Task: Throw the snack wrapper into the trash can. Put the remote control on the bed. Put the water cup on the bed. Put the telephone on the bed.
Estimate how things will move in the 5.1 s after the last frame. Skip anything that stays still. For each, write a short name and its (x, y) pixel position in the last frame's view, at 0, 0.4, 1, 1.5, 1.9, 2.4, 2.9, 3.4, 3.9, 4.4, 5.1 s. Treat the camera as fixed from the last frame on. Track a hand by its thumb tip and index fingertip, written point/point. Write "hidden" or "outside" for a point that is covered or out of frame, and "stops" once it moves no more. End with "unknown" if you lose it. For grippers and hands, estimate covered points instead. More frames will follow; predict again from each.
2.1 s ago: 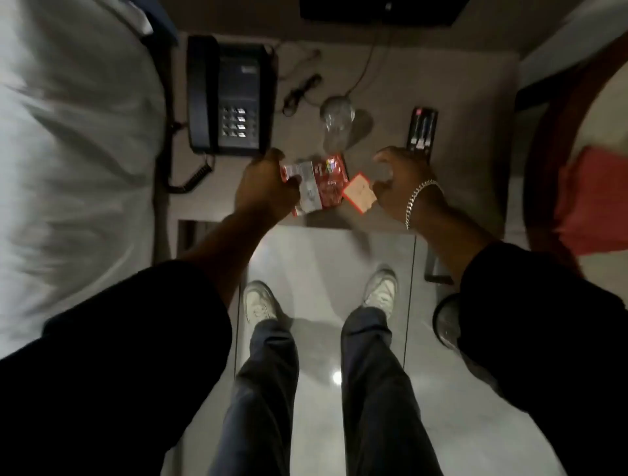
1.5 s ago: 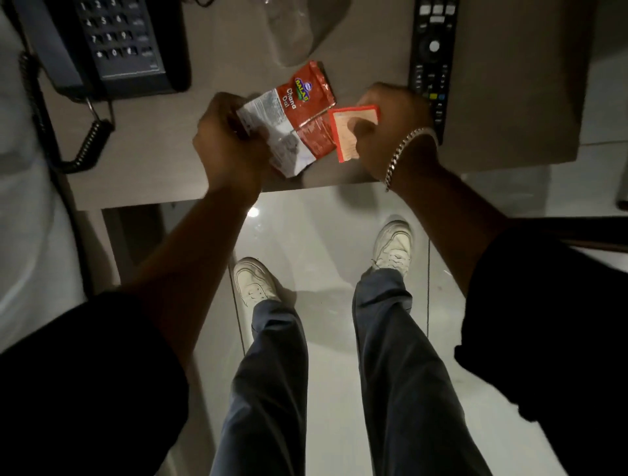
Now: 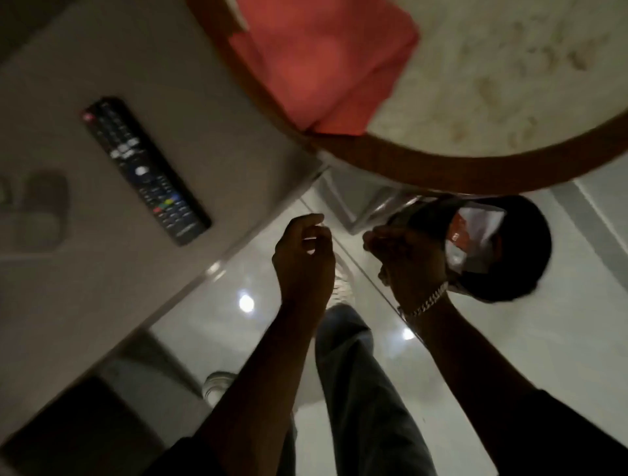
black remote control: (145, 171) (145, 171) outside outside outside outside stops
clear drinking glass: (22, 226) (22, 226) (22, 226) (22, 226) (22, 226) (22, 226) (1, 219) outside outside outside hidden
left hand: (316, 237)/(315, 218) (139, 229)/(138, 217) outside outside outside outside outside outside unknown
right hand: (357, 235)/(361, 232) (169, 200)/(182, 186) outside outside outside outside outside outside unknown

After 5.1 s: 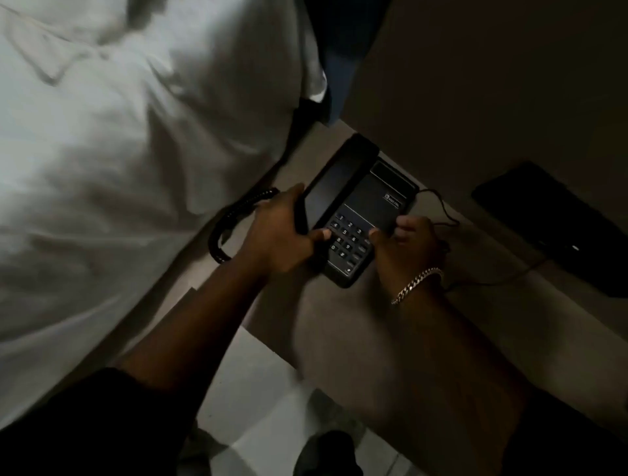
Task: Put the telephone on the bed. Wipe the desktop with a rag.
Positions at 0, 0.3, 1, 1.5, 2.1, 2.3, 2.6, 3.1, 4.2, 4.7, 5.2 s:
black corded telephone: (355, 209) (356, 217) outside outside hidden hidden hidden hidden hidden hidden hidden
red cleaning rag: outside outside outside outside outside outside outside (490, 429) (495, 470) (500, 291) (420, 366)
left hand: (329, 233)/(314, 192) (321, 246)/(312, 198) unknown
right hand: (370, 229)/(391, 220) (361, 250)/(391, 233) outside outside outside outside outside outside/(576, 471) (480, 470)/(514, 448) (498, 306)/(516, 282) (400, 386)/(425, 352)

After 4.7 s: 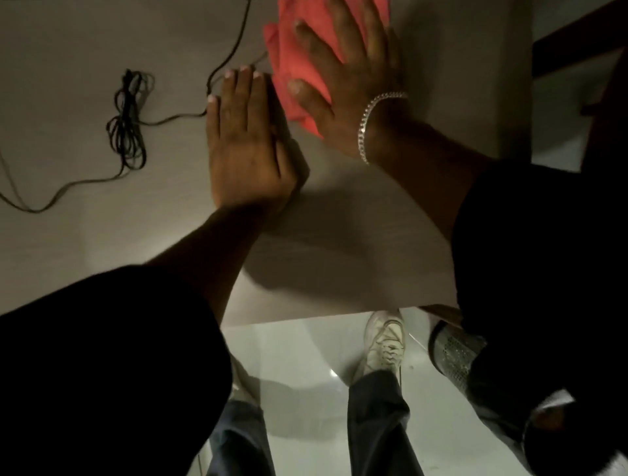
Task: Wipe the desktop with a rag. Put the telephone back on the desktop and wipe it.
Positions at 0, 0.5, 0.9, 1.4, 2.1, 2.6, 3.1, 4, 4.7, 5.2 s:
red cleaning rag: (324, 59) (297, 220) (146, 76) (10, 104) (28, 101) (103, 254) (250, 245) (230, 234) (248, 269) (248, 269)
left hand: (270, 128)/(246, 71) (145, 171)/(99, 114) (47, 182)/outside outside (7, 106)/outside (99, 261)/(49, 218) (254, 293)/(227, 242) (234, 301)/(212, 243) unknown
right hand: (298, 87)/(307, 30) (259, 267)/(262, 212) (85, 125)/(83, 58) outside (106, 140)/(87, 80) (108, 138)/(89, 79) (140, 143)/(102, 95) (222, 206)/(199, 182) unknown

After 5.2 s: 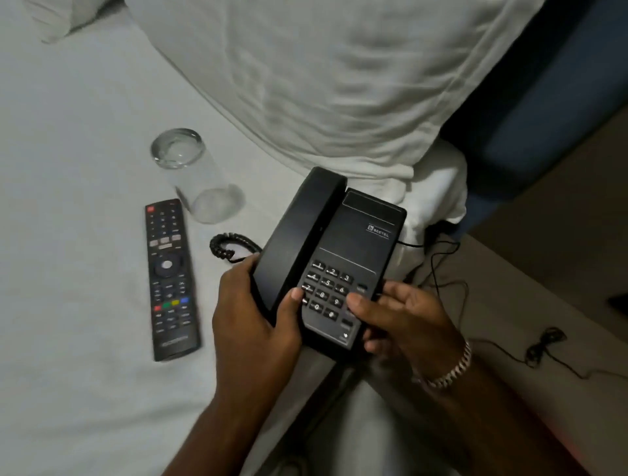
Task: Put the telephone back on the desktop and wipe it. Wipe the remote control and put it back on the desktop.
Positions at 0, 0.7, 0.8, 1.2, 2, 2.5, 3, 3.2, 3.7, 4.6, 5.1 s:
black remote control: (171, 277) hidden hidden hidden hidden hidden hidden hidden hidden (164, 303) (392, 331)
black corded telephone: (329, 260) (500, 325) (503, 321) stops
red cleaning rag: (488, 462) (488, 462) (488, 462) (492, 459) (509, 315) (496, 341) (513, 278) (481, 279) (452, 354) (293, 296) (439, 416)
left hand: (303, 291)/(274, 254) (479, 343)/(457, 310) (481, 338)/(457, 306) (475, 354)/(446, 307) (465, 352)/(433, 311) (460, 353)/(431, 311) (461, 355)/(432, 311) (460, 352)/(432, 313) (465, 360)/(450, 330) (193, 300)/(195, 291) (382, 336)/(421, 346)
right hand: (357, 309)/(366, 298) (503, 360)/(505, 353) (508, 353)/(514, 345) (500, 450)/(498, 421) (504, 324)/(518, 300) (489, 347)/(519, 310) (511, 289)/(515, 260) (476, 299)/(479, 270) (467, 360)/(446, 339) (209, 318)/(159, 272) (493, 464)/(447, 379)

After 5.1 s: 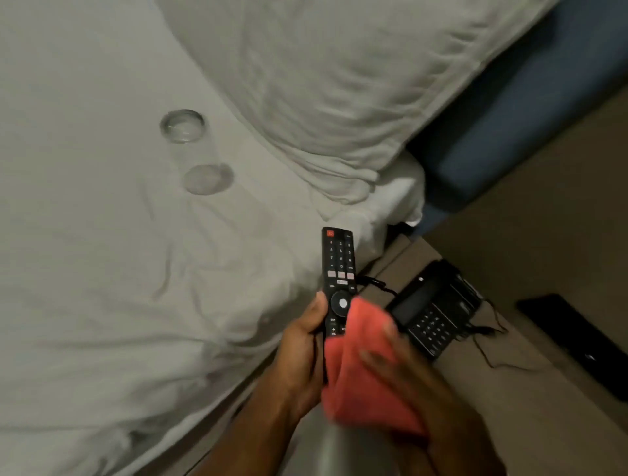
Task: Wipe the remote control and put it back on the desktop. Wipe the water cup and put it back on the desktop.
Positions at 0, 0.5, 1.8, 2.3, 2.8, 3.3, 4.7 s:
black remote control: (339, 294) (573, 420) (554, 473) (559, 458) stops
clear drinking glass: (193, 151) (193, 151) (193, 151) (193, 151) (193, 151) (319, 222) (570, 410)
red cleaning rag: (368, 368) outside outside (465, 357) (281, 179) (350, 205) outside
left hand: (331, 298)/(361, 311) (580, 420)/(601, 450) (557, 438)/(543, 433) (407, 284)/(415, 280) (232, 159)/(178, 139) (334, 218)/(332, 204) (588, 378)/(613, 399)
right hand: (383, 371)/(363, 317) outside outside (467, 383)/(453, 341) (284, 196)/(287, 159) (338, 230)/(346, 194) outside

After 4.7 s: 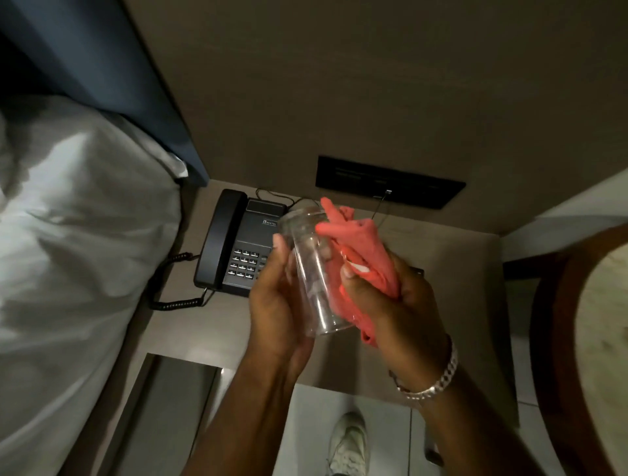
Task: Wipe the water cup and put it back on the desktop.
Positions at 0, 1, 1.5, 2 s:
clear drinking glass: (316, 272) (335, 269) (340, 281) (340, 281)
red cleaning rag: (358, 267) (391, 316) (418, 316) (567, 356)
left hand: (288, 236)/(334, 236) (354, 282)/(329, 251) (375, 289)/(344, 269) (563, 363)/(559, 327)
right hand: (340, 276)/(339, 244) (400, 306)/(386, 285) (410, 333)/(418, 294) outside

